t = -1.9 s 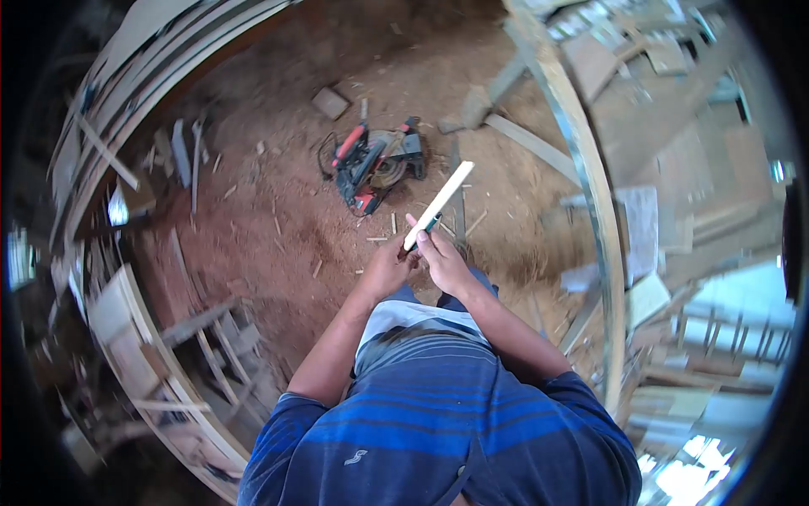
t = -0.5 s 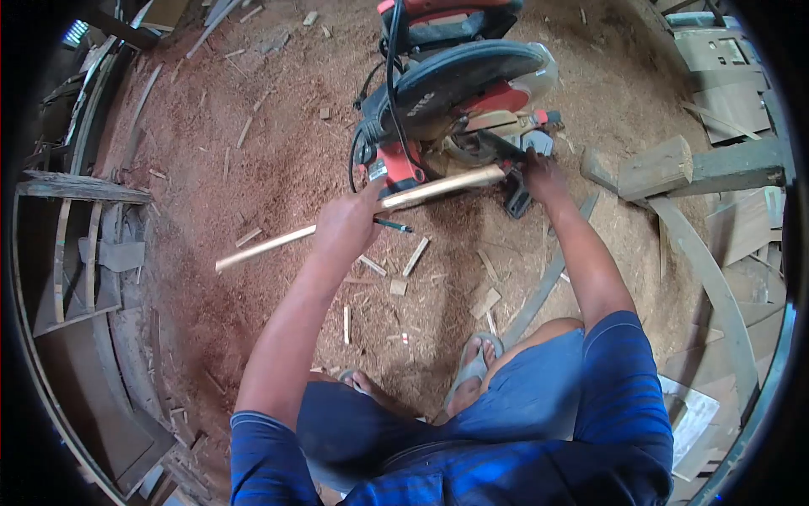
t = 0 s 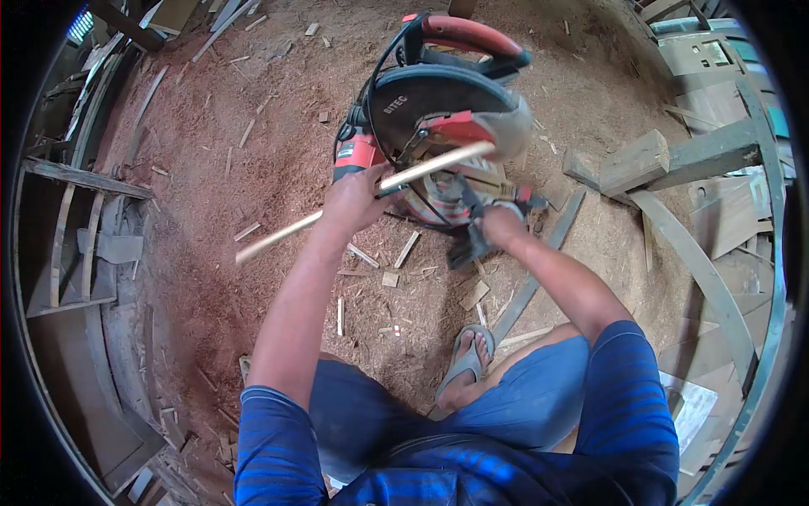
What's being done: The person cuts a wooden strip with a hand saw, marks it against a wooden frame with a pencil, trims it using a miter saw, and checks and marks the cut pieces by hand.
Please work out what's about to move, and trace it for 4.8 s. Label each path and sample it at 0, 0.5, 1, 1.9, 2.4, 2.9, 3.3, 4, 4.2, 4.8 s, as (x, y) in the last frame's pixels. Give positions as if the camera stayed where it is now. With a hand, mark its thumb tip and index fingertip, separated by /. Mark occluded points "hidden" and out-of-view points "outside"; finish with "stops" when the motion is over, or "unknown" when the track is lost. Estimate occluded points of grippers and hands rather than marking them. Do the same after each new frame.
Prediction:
light wooden strip: (364, 194) (315, 224) (260, 202) (303, 281) (318, 285) (277, 169) (117, 254) (172, 258) (216, 245) (283, 239)
green pencil: (389, 191) (308, 222) (246, 250) hidden hidden hidden (56, 334) (147, 277) (160, 274) (206, 265)
red and grey miter saw: (436, 133) (383, 180) (379, 191) (367, 186) (375, 186) (364, 197) stops
black power cord with plug: (372, 95) (372, 95) (372, 95) (372, 95) (372, 95) (368, 79) (181, 184) (216, 166) (254, 189) (283, 227)
left hand: (399, 196)/(386, 168) (315, 213)/(319, 206) (248, 255)/(241, 248) (315, 286)/(311, 279) (326, 295)/(319, 286) (279, 192)/(267, 179) (60, 286)/(113, 226) (160, 250)/(172, 259) (214, 247)/(216, 258) (278, 272)/(277, 265)
right hand: (477, 222)/(488, 222) (335, 269)/(353, 271) (458, 229)/(457, 225) (396, 155)/(395, 150) (406, 125)/(408, 122) outside unknown

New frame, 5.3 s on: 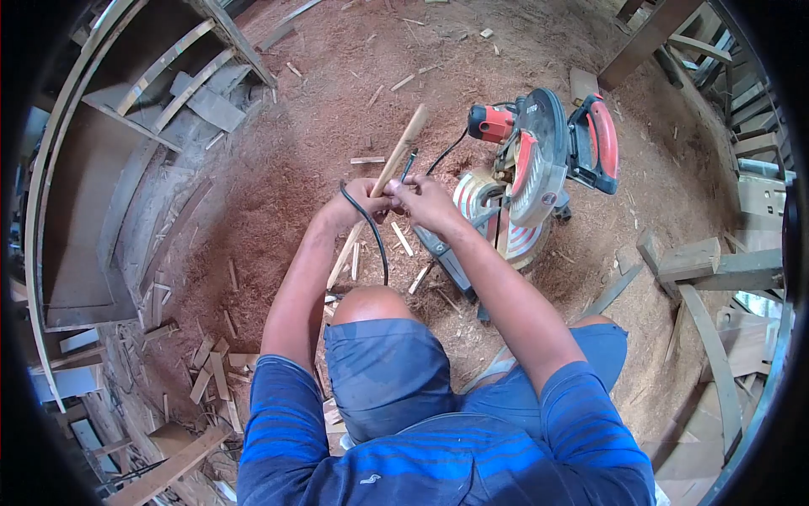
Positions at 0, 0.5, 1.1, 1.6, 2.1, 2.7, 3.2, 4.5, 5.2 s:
light wooden strip: (377, 194) (396, 200) (389, 221) stops
green pencil: (407, 167) hidden hidden hidden hidden hidden (381, 204) (371, 215) (372, 214)
black power cord with plug: (373, 228) (391, 227) (330, 220) (304, 230) (299, 247) (307, 248) (305, 249) (306, 241) (306, 239)
left hand: (398, 202)/(398, 201) (395, 205)/(395, 199) (293, 230)/(302, 220) (382, 268)/(387, 265) (289, 276)/(288, 281) stops
right hand: (396, 182)/(402, 194) (402, 214)/(401, 208) (363, 272)/(369, 280) (393, 197)/(390, 195) (380, 256)/(374, 236) (426, 215)/(424, 217) (402, 214)/(396, 210) (383, 228)/(379, 215) (386, 225)/(380, 213)

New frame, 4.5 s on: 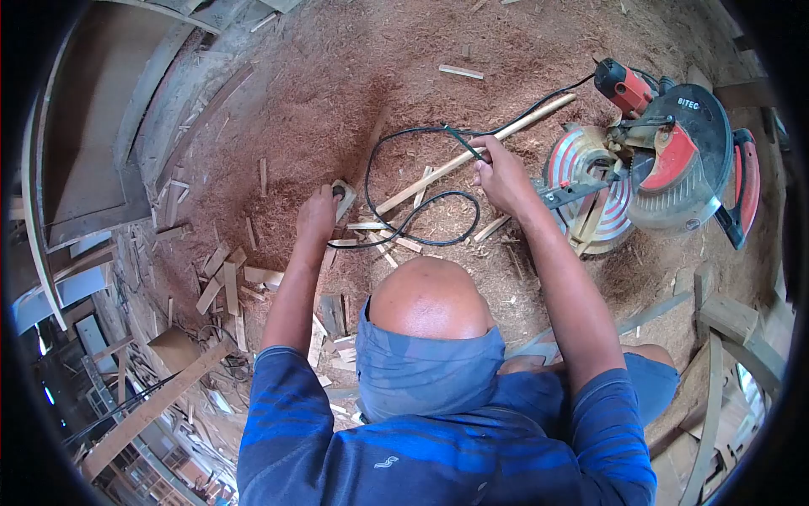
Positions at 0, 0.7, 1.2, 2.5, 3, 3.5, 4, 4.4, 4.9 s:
light wooden strip: (473, 152) (473, 152) (473, 152) (473, 152) (473, 152) (473, 152) (473, 152) (496, 138) (487, 132)
green pencil: (465, 143) (467, 142) (467, 143) (467, 142) (465, 142) (468, 143) (491, 119) (640, 145) (710, 121)
black power cord with plug: (373, 158) (374, 157) (374, 156) (376, 154) (375, 154) (375, 154) (379, 148) (401, 139) (401, 139)
white power strip: (339, 204) (339, 204) (339, 204) (339, 204) (339, 204) (347, 204) (312, 186) (308, 178) (308, 178)
left hand: (339, 196)/(328, 195) (339, 195)/(333, 195) (335, 200)/(326, 196) (335, 199)/(325, 200) (342, 198)/(330, 195) (343, 195)/(333, 195) (314, 168)/(302, 171) (483, 162)/(474, 148) (475, 148)/(467, 134)
right hand: (478, 164)/(475, 146) (482, 161)/(478, 144) (483, 161)/(477, 144) (484, 159)/(478, 141) (482, 159)/(476, 142) (484, 159)/(478, 142) (510, 148)/(502, 130) (640, 151)/(630, 151) (757, 146)/(756, 154)

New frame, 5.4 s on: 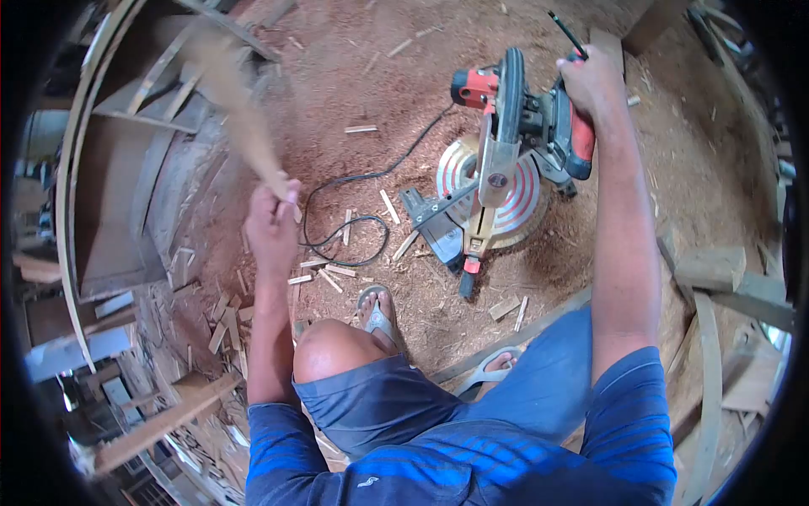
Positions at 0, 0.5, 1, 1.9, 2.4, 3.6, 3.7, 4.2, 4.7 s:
light wooden strip: (259, 152) (358, 260) (408, 244) stops
green pencil: (568, 34) (568, 32) hidden hidden hidden (589, 201) (589, 200) (589, 204) (585, 214)
red and grey miter saw: (506, 152) (503, 154) (513, 173) (522, 174) (527, 189) (518, 210) stops
left hand: (294, 195)/(287, 178) (335, 287)/(337, 269) (394, 254)/(390, 246) (423, 230)/(411, 233) stops
right hand: (564, 62)/(575, 62) (564, 62)/(575, 57) (573, 63)/(577, 63) (584, 41)/(585, 55) (587, 92)/(579, 107) (577, 214)/(564, 190) (577, 215)/(564, 190) (569, 215)/(566, 188) (565, 221)/(564, 193)

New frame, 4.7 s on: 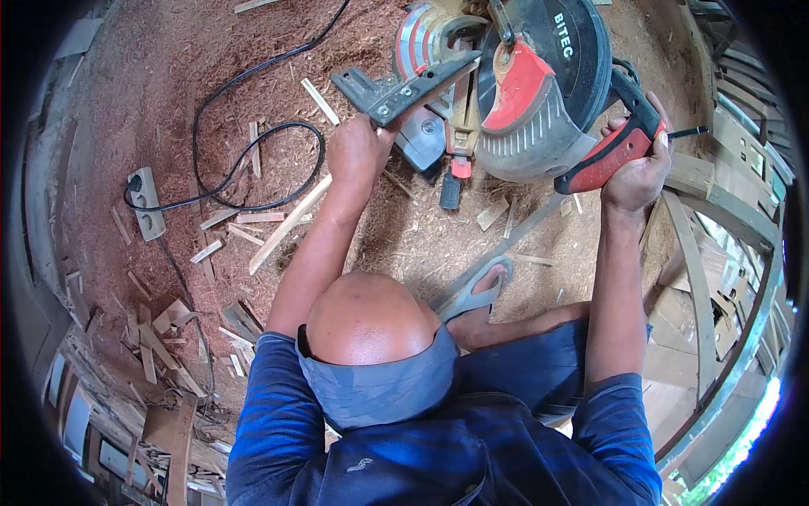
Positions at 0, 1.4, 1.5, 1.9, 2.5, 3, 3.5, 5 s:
light wooden strip: (360, 149) (357, 151) (356, 151) (356, 151) (358, 151) (360, 151) (354, 155) (160, 208)
green pencil: (686, 133) (670, 149) (669, 150) (666, 155) (653, 163) (668, 146) (700, 3) hidden
red and grey miter saw: (513, 95) (508, 99) (507, 99) (507, 100) (503, 103) (505, 96) (524, 44) (512, 16)
left hand: (398, 124)/(371, 130) (395, 127)/(371, 131) (395, 128)/(371, 132) (395, 127)/(371, 130) (391, 129)/(372, 130) (399, 122)/(369, 128) (397, 123)/(370, 134) (168, 194)/(165, 208)
right hand: (666, 134)/(645, 94) (650, 147)/(635, 107) (648, 148)/(634, 108) (643, 152)/(630, 111) (631, 158)/(624, 120) (649, 145)/(632, 106) (687, 8)/outside unknown

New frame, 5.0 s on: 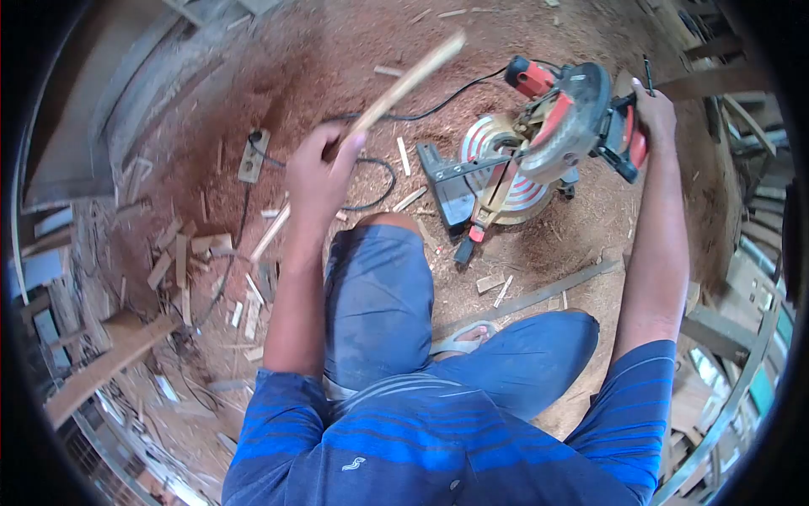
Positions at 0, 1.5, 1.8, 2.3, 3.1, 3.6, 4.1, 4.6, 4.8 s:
light wooden strip: (348, 139) (424, 168) (462, 179) (457, 250) hidden hidden hidden hidden hidden
green pencil: (648, 75) (474, 290) (484, 287) (523, 353) hidden hidden hidden hidden hidden
red and grey miter saw: (544, 139) (518, 147) (518, 147) (518, 147) (518, 147) (518, 147) hidden hidden hidden
left hand: (361, 136)/(344, 142) (425, 117)/(430, 120) (442, 106)/(442, 110) (379, 188)/(378, 208) unknown
right hand: (633, 79)/(641, 96) (458, 270)/(467, 251) (478, 264)/(480, 259) (531, 320)/(531, 301) unknown

